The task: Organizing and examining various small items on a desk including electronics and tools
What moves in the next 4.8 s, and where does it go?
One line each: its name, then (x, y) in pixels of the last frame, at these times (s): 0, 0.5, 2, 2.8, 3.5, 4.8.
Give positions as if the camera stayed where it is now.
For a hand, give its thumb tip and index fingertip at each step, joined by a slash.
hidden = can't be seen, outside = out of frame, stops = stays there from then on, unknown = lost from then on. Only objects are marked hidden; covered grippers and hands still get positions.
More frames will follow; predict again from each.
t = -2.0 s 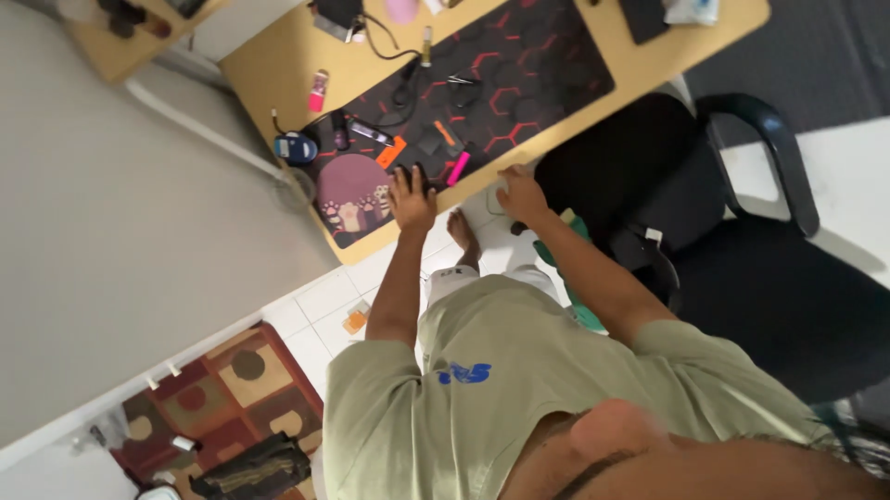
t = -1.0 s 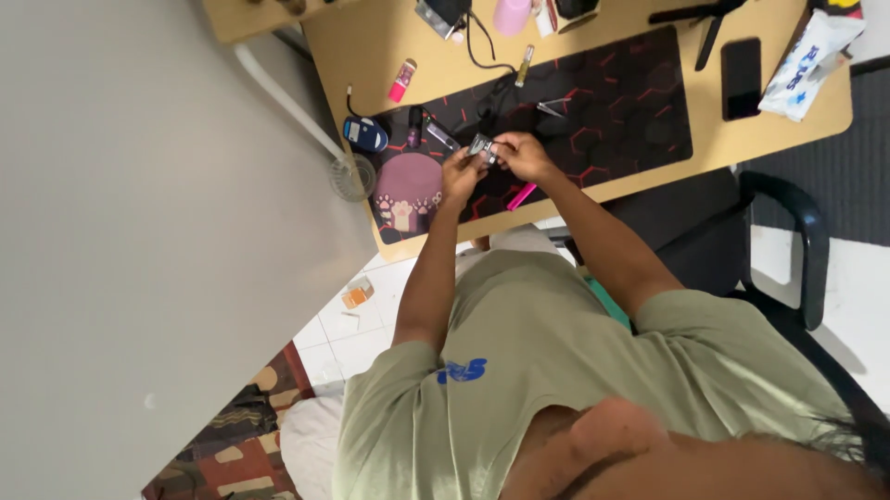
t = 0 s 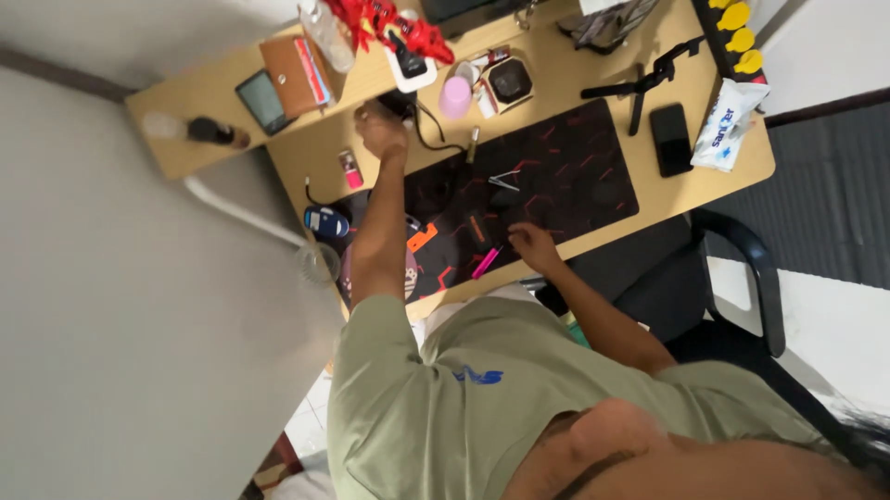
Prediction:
dark flat pouch with patterned label: (398, 103) (377, 100) (391, 159) (292, 78) (310, 57) (325, 61)
small bottle with bright pink cap: (350, 169) (350, 169) hidden hidden (336, 183) hidden
left hand: (394, 115)/(372, 98) (405, 95)/(342, 88) (337, 90)/(314, 82) (317, 129)/(311, 118) (314, 186)/(316, 183) unknown
right hand: (512, 234)/(509, 226) (496, 228)/(495, 217) (404, 170)/(409, 146) (310, 126)/(297, 93) (318, 117)/(309, 74) (446, 241)/(439, 220)

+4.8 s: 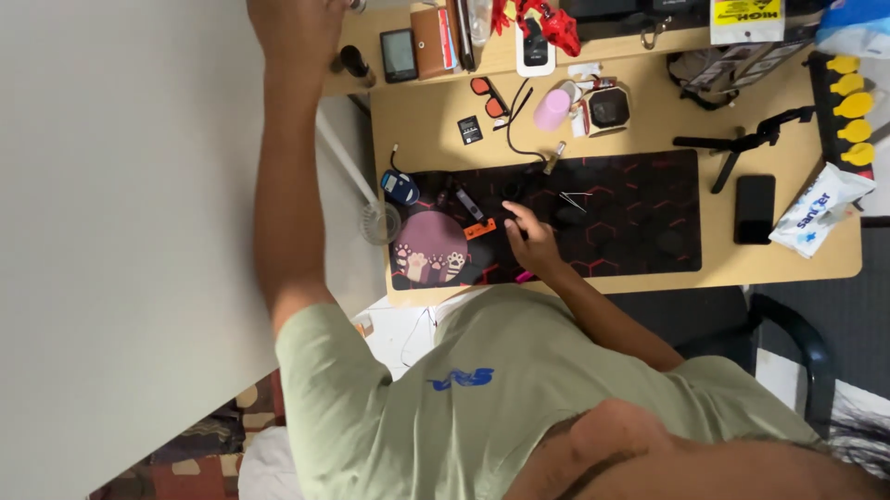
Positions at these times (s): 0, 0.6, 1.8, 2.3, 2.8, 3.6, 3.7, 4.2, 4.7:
light pink tumbler: (552, 108) (552, 108) (586, 130) outside stops
right hand: (509, 223)/(507, 203) (543, 209)/(542, 190) (598, 143)/(628, 99) unknown

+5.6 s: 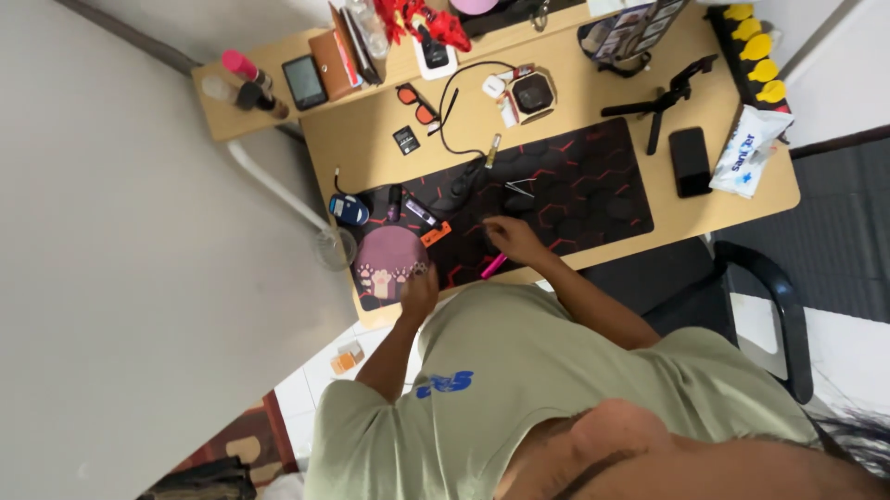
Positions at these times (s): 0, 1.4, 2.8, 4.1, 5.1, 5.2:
dark bottle with black cap: (394, 203) (394, 203) (223, 122) (210, 119) stops
left hand: (436, 264)/(431, 281) (402, 298)/(402, 297) (244, 136)/(177, 111) (369, 236)/(315, 232) (329, 102)/(298, 101) (318, 106)/(277, 110)
right hand: (490, 232)/(482, 218) (447, 310)/(439, 293) (280, 135)/(268, 103) (439, 236)/(436, 221) (509, 264)/(509, 250) (511, 262)/(513, 251)

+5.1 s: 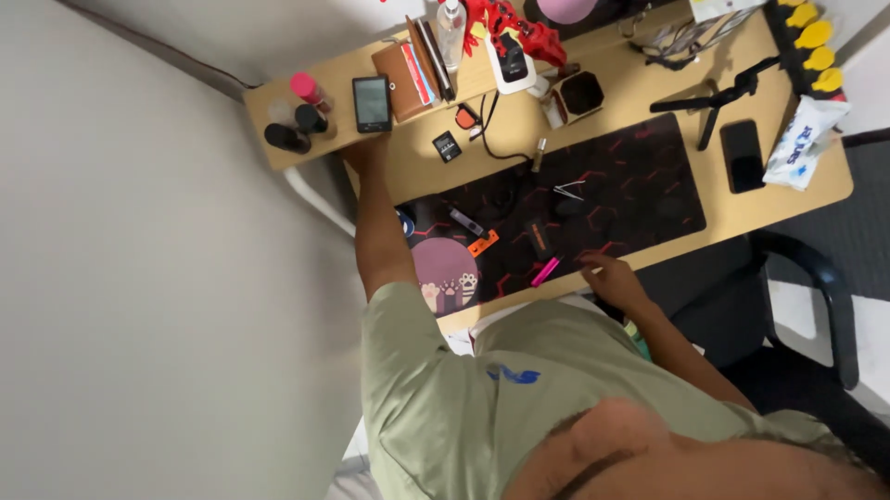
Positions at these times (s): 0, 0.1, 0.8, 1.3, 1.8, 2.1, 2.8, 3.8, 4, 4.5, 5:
black cable: (512, 161) (512, 161) (512, 161) (538, 210) (493, 246) (501, 238) (525, 242) (623, 257) (697, 248) (742, 266) hidden
left hand: (386, 110)/(352, 110) (375, 115)/(331, 122) (478, 200)/(465, 178) (520, 253)/(516, 267) (417, 240)/(441, 237) (451, 235)/(470, 249) (502, 223)/(514, 241) (641, 188)/(627, 209) (712, 195)/(689, 206) (686, 200)/(684, 202) (652, 168)/(651, 168)
right hand: (579, 272)/(576, 256) (578, 269)/(577, 256) (504, 229)/(519, 197) (524, 260)/(522, 243) (495, 265)/(490, 256) (521, 209)/(526, 205) (563, 200)/(566, 212) (642, 230)/(636, 210) (707, 222)/(687, 247) (737, 248)/(716, 238) (735, 245)/(718, 243)

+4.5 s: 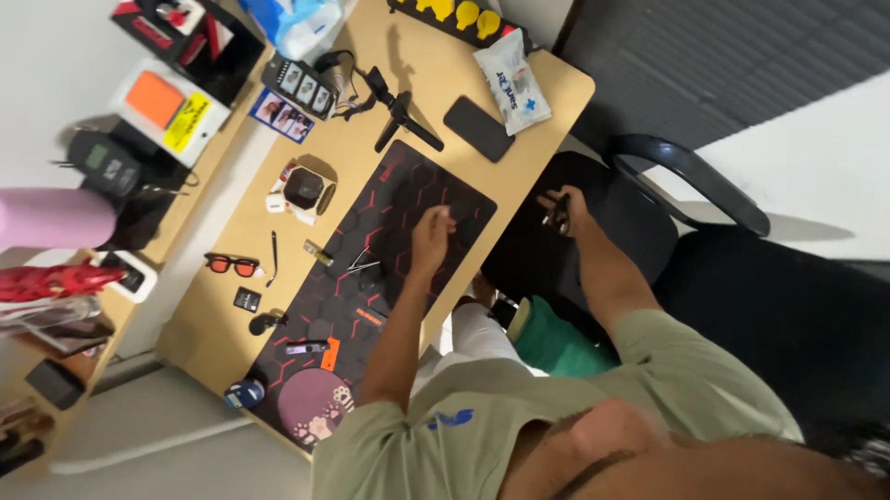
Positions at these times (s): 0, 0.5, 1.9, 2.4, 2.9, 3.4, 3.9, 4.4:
black cable: (558, 214) hidden (602, 121) hidden hidden hidden hidden hidden
white desk drawer: hidden (579, 163) (605, 158) (593, 167) hidden hidden hidden hidden
white sanitizer wipes pack: (513, 82) (513, 82) (513, 82) (513, 82) (518, 66) (511, 40) outside outside
left hand: (444, 212)/(450, 211) (401, 205)/(405, 203) (590, 184)/(570, 163) (535, 241)/(538, 215) (514, 231)/(509, 205) (390, 167)/(385, 156) (306, 10)/outside (361, 118)/(335, 89)
right hand: (552, 196)/(543, 192) (564, 185)/(554, 190) (565, 132)/(580, 113) (572, 163)/(607, 166) (512, 104)/(560, 64) (505, 65)/(514, 39) unknown

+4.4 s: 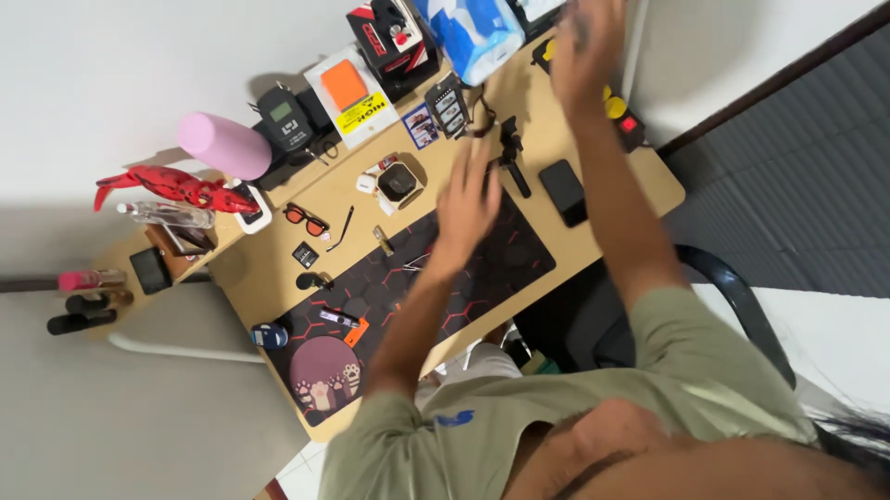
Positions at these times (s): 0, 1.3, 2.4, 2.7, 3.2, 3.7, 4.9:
black mini tripod: (510, 153) (516, 100) hidden hidden hidden hidden hidden
black smartphone: (565, 193) (565, 193) (480, 242) (483, 253) stops
small glossy black case: (421, 268) (421, 268) (421, 268) (416, 271) (403, 286) (381, 298) (367, 308)
left hand: (491, 163)/(484, 135) (415, 290)/(389, 269) (410, 329)/(395, 304) (409, 324)/(390, 302) (408, 302)/(395, 281) (389, 318)/(369, 297) (370, 325)/(354, 300)

